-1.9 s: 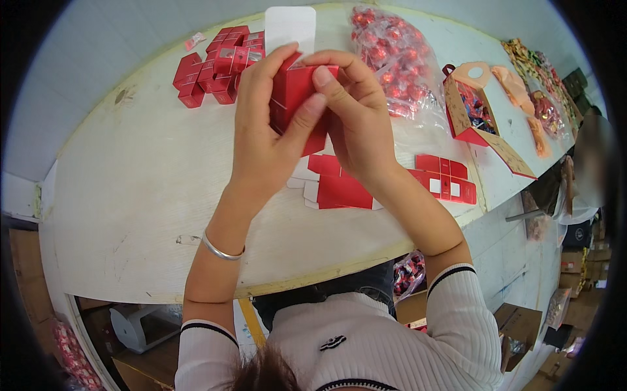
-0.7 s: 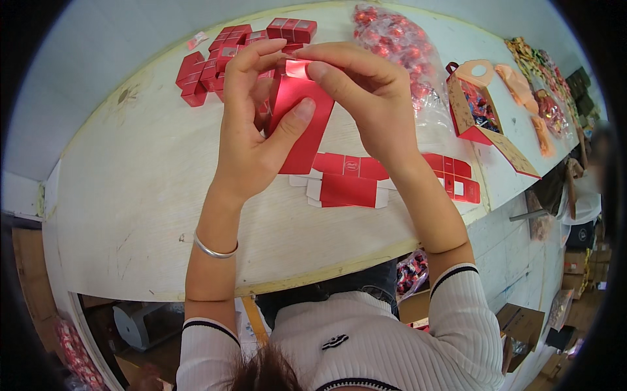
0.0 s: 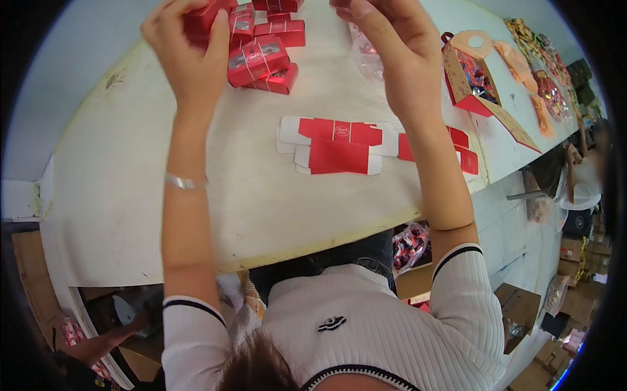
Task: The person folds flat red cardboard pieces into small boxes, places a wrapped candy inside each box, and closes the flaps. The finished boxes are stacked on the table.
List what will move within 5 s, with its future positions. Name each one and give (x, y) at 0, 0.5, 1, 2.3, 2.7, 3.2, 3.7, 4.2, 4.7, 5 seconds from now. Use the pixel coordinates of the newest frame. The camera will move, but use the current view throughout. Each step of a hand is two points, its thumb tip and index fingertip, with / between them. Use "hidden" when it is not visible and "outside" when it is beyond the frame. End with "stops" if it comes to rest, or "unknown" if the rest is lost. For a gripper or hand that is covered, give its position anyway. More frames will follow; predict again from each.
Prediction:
red cardboard candy box: (204, 20) (229, 24) stops
red cardboard candy box: (339, 145) (337, 142) (261, 32) (284, 72) (226, 57) (131, 86) (125, 111) (296, 44) (318, 61) (307, 51)
flat red cardboard inserts with cutouts: (446, 152) (446, 152) (446, 152) (446, 152) (444, 145) (428, 153) (303, 171) (101, 217) stops
left hand: (224, 13)/(201, 0) (287, 67)/(280, 61) (313, 55)/(261, 18) (247, 53)/(232, 27) (195, 45)/(176, 17) (86, 93)/(93, 66) (65, 134)/(64, 84) (264, 38)/outside (307, 75)/(292, 29) (312, 55)/(277, 18)
right hand: (338, 9)/outside (345, 161)/(334, 118) (304, 70)/(299, 59) (275, 28)/(286, 14) (397, 149)/(399, 123) (436, 175)/(435, 132) (193, 151)/(181, 124) (307, 23)/outside (336, 18)/(317, 15) (332, 28)/(312, 3)

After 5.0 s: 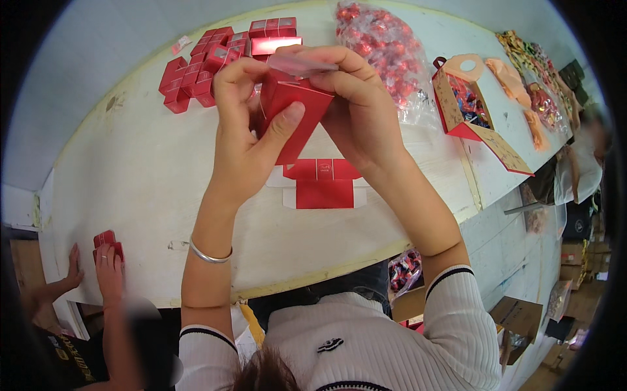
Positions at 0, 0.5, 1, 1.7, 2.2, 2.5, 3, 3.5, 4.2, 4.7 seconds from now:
red cardboard candy box: (292, 112) (284, 126) (279, 128) (193, 110) (211, 112) (238, 109) (261, 101) (291, 111) (270, 103) (263, 92)
red foil-wrapped candies: hidden hidden hidden hidden (377, 114) (378, 115) (347, 126) (318, 118) (270, 107) (266, 92)
left hand: (300, 105)/(266, 66) (290, 101)/(245, 41) (282, 93)/(255, 46) (164, 85)/(188, 71) (187, 88)/(211, 68) (204, 88)/(227, 75) (220, 88)/(243, 77) (237, 81)/(267, 79) (223, 86)/(267, 83) (218, 82)/(271, 73)
right hand: (320, 74)/(300, 49) (299, 69)/(284, 56) (287, 79)/(274, 69) (341, 136)/(332, 139) (375, 115)/(382, 101) (378, 126)/(384, 112) (354, 145)/(361, 114) (341, 114)/(339, 101) (271, 119)/(265, 94) (290, 100)/(265, 48)

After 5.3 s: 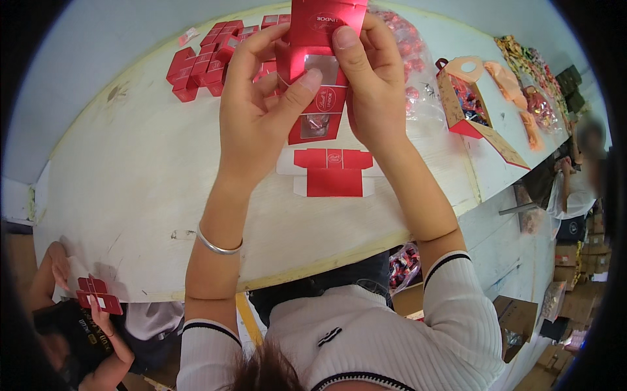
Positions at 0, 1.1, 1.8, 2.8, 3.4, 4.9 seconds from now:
red cardboard candy box: (318, 88) (291, 75) (294, 97) (296, 104) (303, 114) (190, 35)
left hand: (318, 76)/(286, 28) (315, 90)/(276, 58) (330, 112)/(301, 78) (315, 110)/(289, 64) (319, 101)/(302, 104) (283, 60)/(277, 41)
right hand: (339, 29)/(325, 23) (330, 55)/(312, 33) (329, 56)/(317, 58) (338, 69)/(315, 58) (329, 82)/(327, 67) (367, 175)/(365, 154)

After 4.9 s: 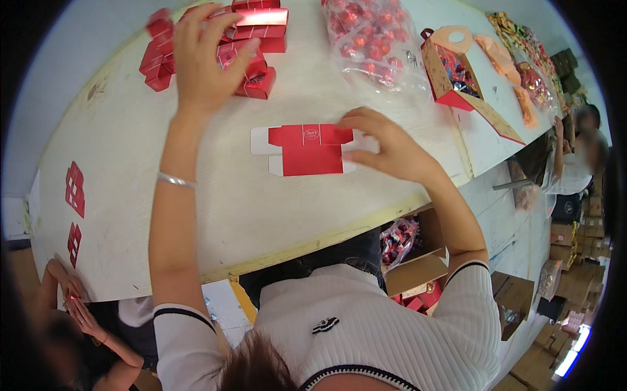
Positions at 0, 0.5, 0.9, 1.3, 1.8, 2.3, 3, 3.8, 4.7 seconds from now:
red cardboard candy box: (160, 24) (128, 64) stops
red cardboard candy box: (311, 150) (297, 103) (209, 56) (211, 94) (204, 71) (237, 89) (226, 78) (250, 61) (192, 63)
left hand: (248, 36)/(239, 18) (225, 69)/(229, 67) (229, 58)/(252, 33) (216, 133)/(273, 56) (244, 61)/(199, 22) (250, 75)/(241, 44) (248, 68)/(212, 15) (178, 61)/(228, 29) (157, 63)/(201, 43)
right hand: (347, 151)/(343, 128) (331, 125)/(329, 113) (263, 85)/(258, 63) (243, 83)/(245, 51) (246, 29)/(242, 1) (277, 18)/(256, 18) (259, 23)/(243, 15) (259, 23)/(234, 19) (374, 102)/(377, 90)

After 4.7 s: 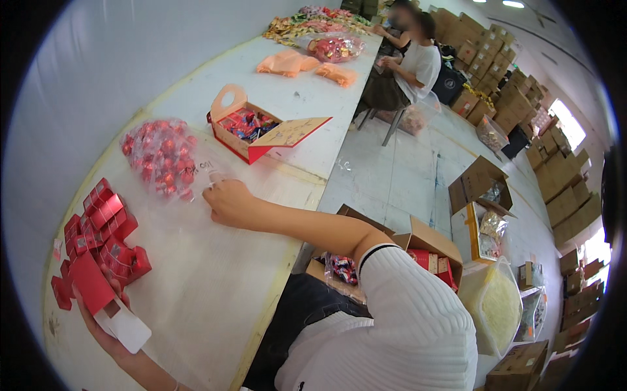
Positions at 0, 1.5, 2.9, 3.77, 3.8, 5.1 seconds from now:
red cardboard candy box: (95, 285) (119, 271) (102, 290) (200, 372) (201, 372) (157, 323)
clear plastic bag of red candies: (165, 158) (165, 158) (165, 158) (152, 192) (149, 198) (145, 239)
red foil-wrapped candies: (212, 186) (111, 281) hidden hidden hidden hidden
left hand: (79, 295)/(90, 265) (97, 276)/(110, 253) (109, 280)/(77, 275) (209, 363)/(174, 362) (211, 363)/(176, 361) (164, 319)/(137, 315)
right hand: (216, 208)/(212, 198) (124, 277)/(98, 262) (213, 203)/(201, 193) (135, 256)/(135, 239) (137, 260)/(136, 243) (143, 184)/(145, 158)

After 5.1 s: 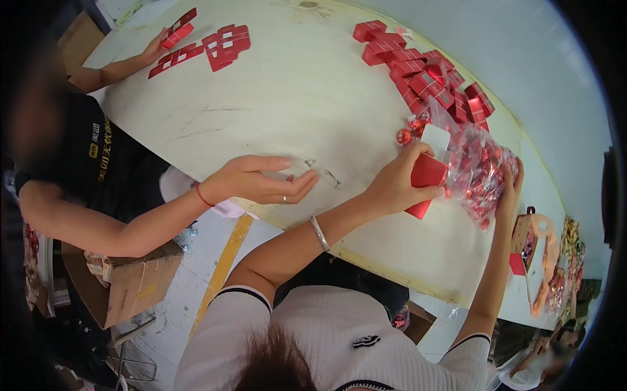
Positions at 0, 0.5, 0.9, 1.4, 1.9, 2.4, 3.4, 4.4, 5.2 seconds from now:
red cardboard candy box: (425, 181) (402, 152) (443, 168) (467, 185) (496, 190) (489, 189) hidden hidden hidden
red cardboard candy box: (177, 36) (177, 36) (177, 36) (177, 36) (177, 36) (177, 36) (332, 82) (422, 167) (440, 182)
clear plastic bag of red candies: (472, 164) (450, 142) (474, 150) stops
red foil-wrapped candies: (406, 136) (406, 136) (406, 136) (406, 136) (406, 136) (406, 136) (341, 121) (465, 184) hidden
left hand: (436, 194)/(428, 157) (422, 156)/(404, 119) (452, 183)/(456, 143) (465, 200)/(473, 157) (497, 202)/(506, 156) (499, 186)/(506, 141) (347, 90)/(340, 58) (420, 129)/(442, 145) (427, 144)/(450, 165)
right hand: (507, 162)/(514, 155) (493, 143)/(495, 138) (519, 142)/(530, 139) (487, 170)/(486, 145) (515, 176)/(517, 160) (508, 178)/(503, 163) (336, 131)/(344, 113) (474, 189)/(473, 169) (447, 184)/(455, 144)

